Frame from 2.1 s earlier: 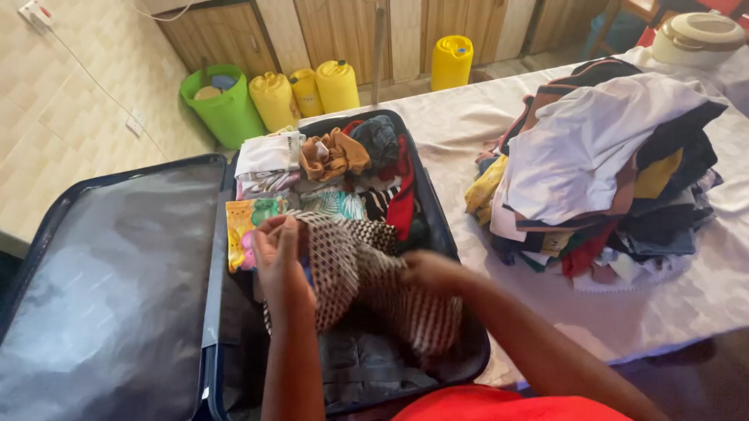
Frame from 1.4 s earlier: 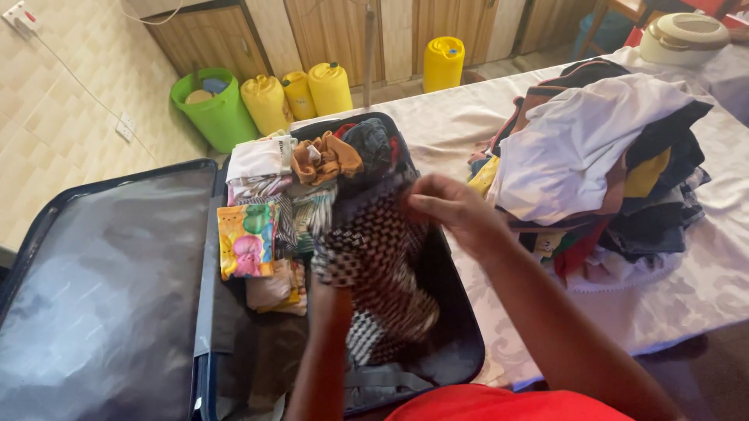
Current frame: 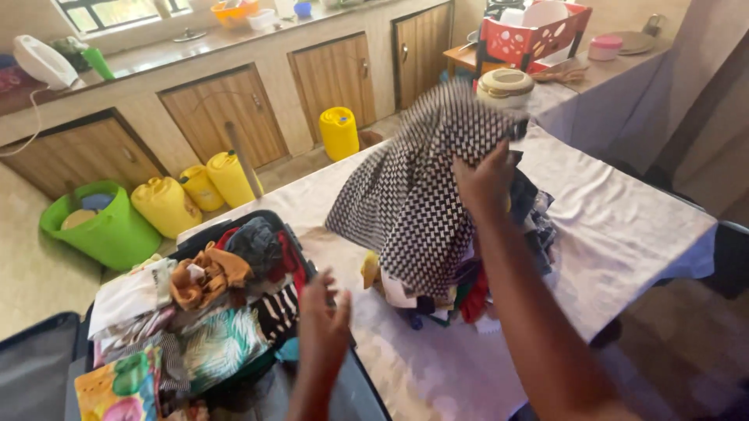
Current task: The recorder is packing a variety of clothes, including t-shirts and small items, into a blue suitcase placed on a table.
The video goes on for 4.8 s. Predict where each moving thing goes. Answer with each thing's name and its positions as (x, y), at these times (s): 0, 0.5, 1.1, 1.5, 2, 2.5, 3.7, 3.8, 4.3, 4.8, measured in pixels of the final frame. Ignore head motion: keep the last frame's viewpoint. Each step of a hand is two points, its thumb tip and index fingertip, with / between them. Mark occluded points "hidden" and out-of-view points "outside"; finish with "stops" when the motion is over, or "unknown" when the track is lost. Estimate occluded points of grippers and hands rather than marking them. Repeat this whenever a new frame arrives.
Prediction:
black and white checkered garment: (421, 193) (429, 176) (420, 208) stops
teal and white leaf-print garment: (222, 347) (222, 347) (222, 347) (222, 347) (205, 395) (258, 379) (280, 372) (276, 357) (281, 418) (268, 420)
left hand: (347, 297)/(329, 273) (407, 339)/(396, 318) (356, 359)/(360, 355) (275, 396)/(275, 389) (206, 420)/(225, 408) (234, 395)/(253, 373) outside/(291, 400) outside/(304, 411) outside/(185, 410) (177, 399)/(135, 383)
right hand: (449, 164)/(485, 136) (408, 209)/(423, 182) (401, 262)/(422, 233) (243, 387)/(237, 365) (223, 409)/outside (260, 377)/(252, 361) (268, 305)/(247, 321) (273, 300)/(253, 310) (336, 268)/(333, 278) (280, 337)/(268, 341)

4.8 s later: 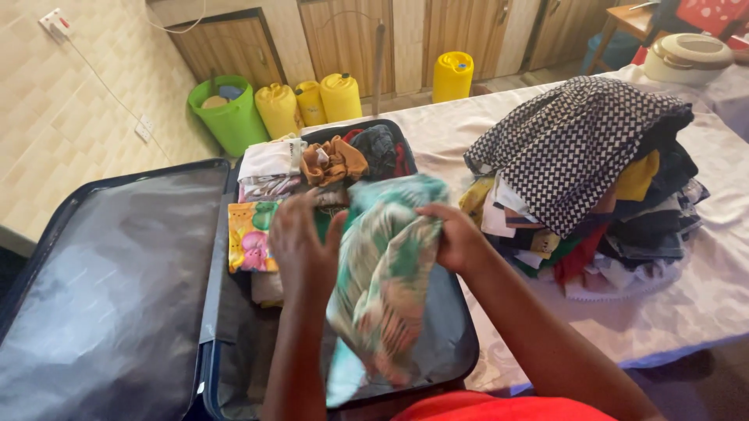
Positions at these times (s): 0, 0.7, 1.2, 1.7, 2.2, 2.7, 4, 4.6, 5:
teal and white leaf-print garment: (384, 275) (395, 266) (454, 256) (549, 145) (594, 115) (593, 115) (578, 139) stops
black and white striped sweater: (376, 214) (376, 214) (376, 214) (376, 214) (376, 214) (376, 214) (416, 276) (421, 241) (398, 225)
left hand: (347, 219)/(323, 196) (348, 233)/(350, 216) (447, 270)/(455, 247) (486, 106)/(485, 105) (534, 235)/(521, 216) (471, 247)/(470, 243) (351, 260)/(351, 256) (326, 244)/(307, 229) (378, 227)/(386, 227)
right hand: (414, 211)/(400, 214) (442, 228)/(420, 196) (476, 232)/(443, 193) (564, 154)/(555, 145) (530, 171)/(553, 141) (528, 163)/(559, 141) (396, 230)/(390, 231) (451, 194)/(440, 189) (409, 226)/(393, 193)

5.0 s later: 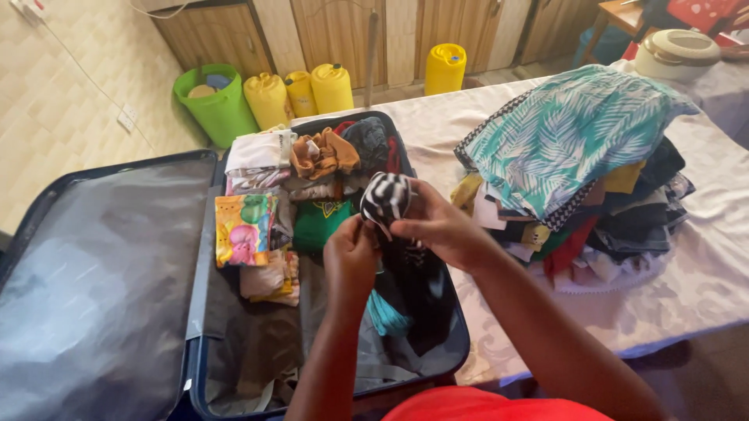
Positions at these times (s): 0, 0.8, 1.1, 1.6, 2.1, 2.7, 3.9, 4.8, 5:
black and white striped sweater: (392, 216) (385, 227) (394, 245) (525, 150) (570, 137) stops
teal ribbed sweater: (386, 313) (386, 313) (386, 313) (386, 313) (386, 313) (401, 292) (422, 275) stops
left hand: (371, 218)/(380, 218) (291, 208)/(305, 217) (329, 196)/(345, 184) (398, 224)/(396, 225) (488, 282)/(479, 261) (398, 290)/(372, 282) (390, 213)/(397, 205) (396, 209)/(391, 221) (406, 221)/(392, 225)
right hand: (403, 218)/(387, 184) (464, 178)/(457, 174) (482, 165)/(443, 146) (605, 74)/(594, 65) (529, 173)/(560, 144) (414, 238)/(420, 229) (420, 256)/(413, 230) (412, 231)/(406, 203) (439, 253)/(421, 242)

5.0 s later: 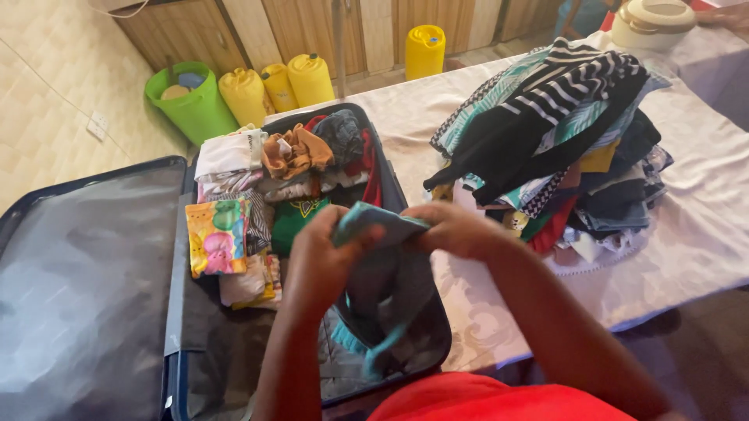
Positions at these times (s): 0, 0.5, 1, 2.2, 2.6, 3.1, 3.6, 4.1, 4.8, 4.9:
teal ribbed sweater: (380, 281) (395, 248) (504, 141) (568, 90) (556, 98) stops
green shirt with yellow print: (296, 222) (296, 222) (296, 222) (296, 222) (296, 222) (296, 222) (302, 217) (303, 218) (308, 255) (307, 244)
left hand: (366, 220)/(353, 225) (342, 188)/(358, 187) (440, 194)/(431, 181) (427, 246)/(420, 239) (384, 260)/(379, 259) (336, 241)/(332, 223) (336, 239)/(325, 234) (320, 226)/(320, 228) (332, 249)/(325, 253) (324, 241)/(317, 247)
right hand: (408, 249)/(390, 239) (436, 203)/(417, 208) (537, 98)/(545, 68) (501, 169)/(540, 153) (362, 253)/(364, 239) (367, 263)/(371, 256) (366, 264)/(367, 258) (366, 268)/(367, 263) (366, 269)/(365, 265) (368, 263)/(365, 260)

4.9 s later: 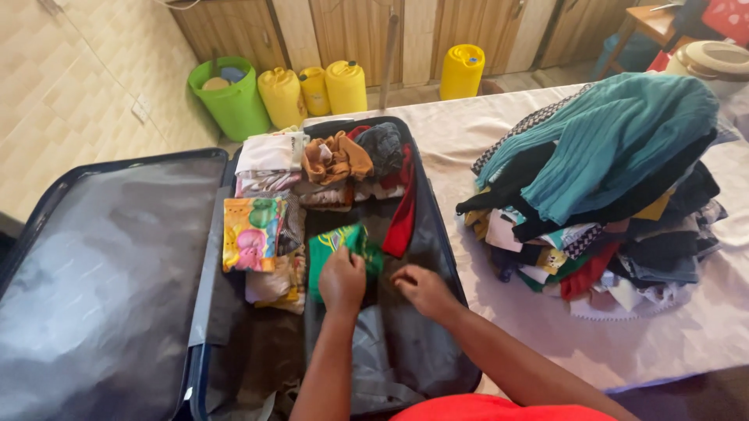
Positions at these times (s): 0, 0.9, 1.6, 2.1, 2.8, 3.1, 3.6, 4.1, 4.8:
green shirt with yellow print: (343, 257) (378, 287) (400, 293) (371, 268) (332, 245) (267, 237) (277, 269) (400, 262) (607, 115)
left hand: (356, 255)/(348, 260) (344, 267)/(354, 260) (395, 250)/(393, 241) (277, 237)/(277, 237) (216, 214)/(219, 221) (170, 227)/(176, 235) (335, 255)/(342, 239) (352, 218)/(350, 205) (467, 265)/(457, 248)
right hand: (398, 283)/(395, 279) (422, 251)/(411, 245) (417, 231)/(398, 217) (459, 218)/(452, 210) (417, 164)/(415, 159) (417, 148)/(412, 142) (316, 191)/(310, 172) (429, 213)/(425, 194) (517, 183)/(546, 156)

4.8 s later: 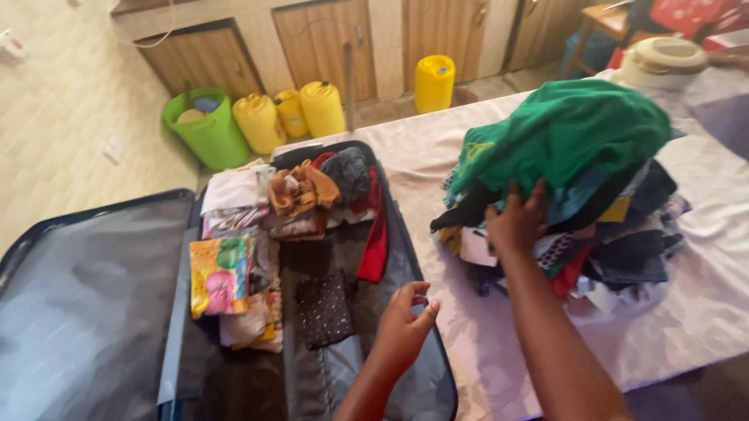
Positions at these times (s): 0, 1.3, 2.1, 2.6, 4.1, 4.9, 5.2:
green shirt with yellow print: (562, 140) (528, 170) stops
black speckled garment: (324, 310) (323, 316) (302, 353) (326, 323) (333, 308) (345, 298) (315, 316)
left hand: (437, 306)/(427, 286) (324, 319)/(305, 309) (286, 333)/(275, 328) (242, 333)/(238, 322) (257, 335)/(255, 329) (293, 324)/(282, 323) (210, 313)/(216, 308)
right hand: (486, 207)/(511, 178) (308, 303)/(303, 284) (345, 300)/(341, 290) (380, 255)/(368, 255) (395, 237)/(399, 219) (365, 255)/(342, 241) (398, 269)/(376, 253)

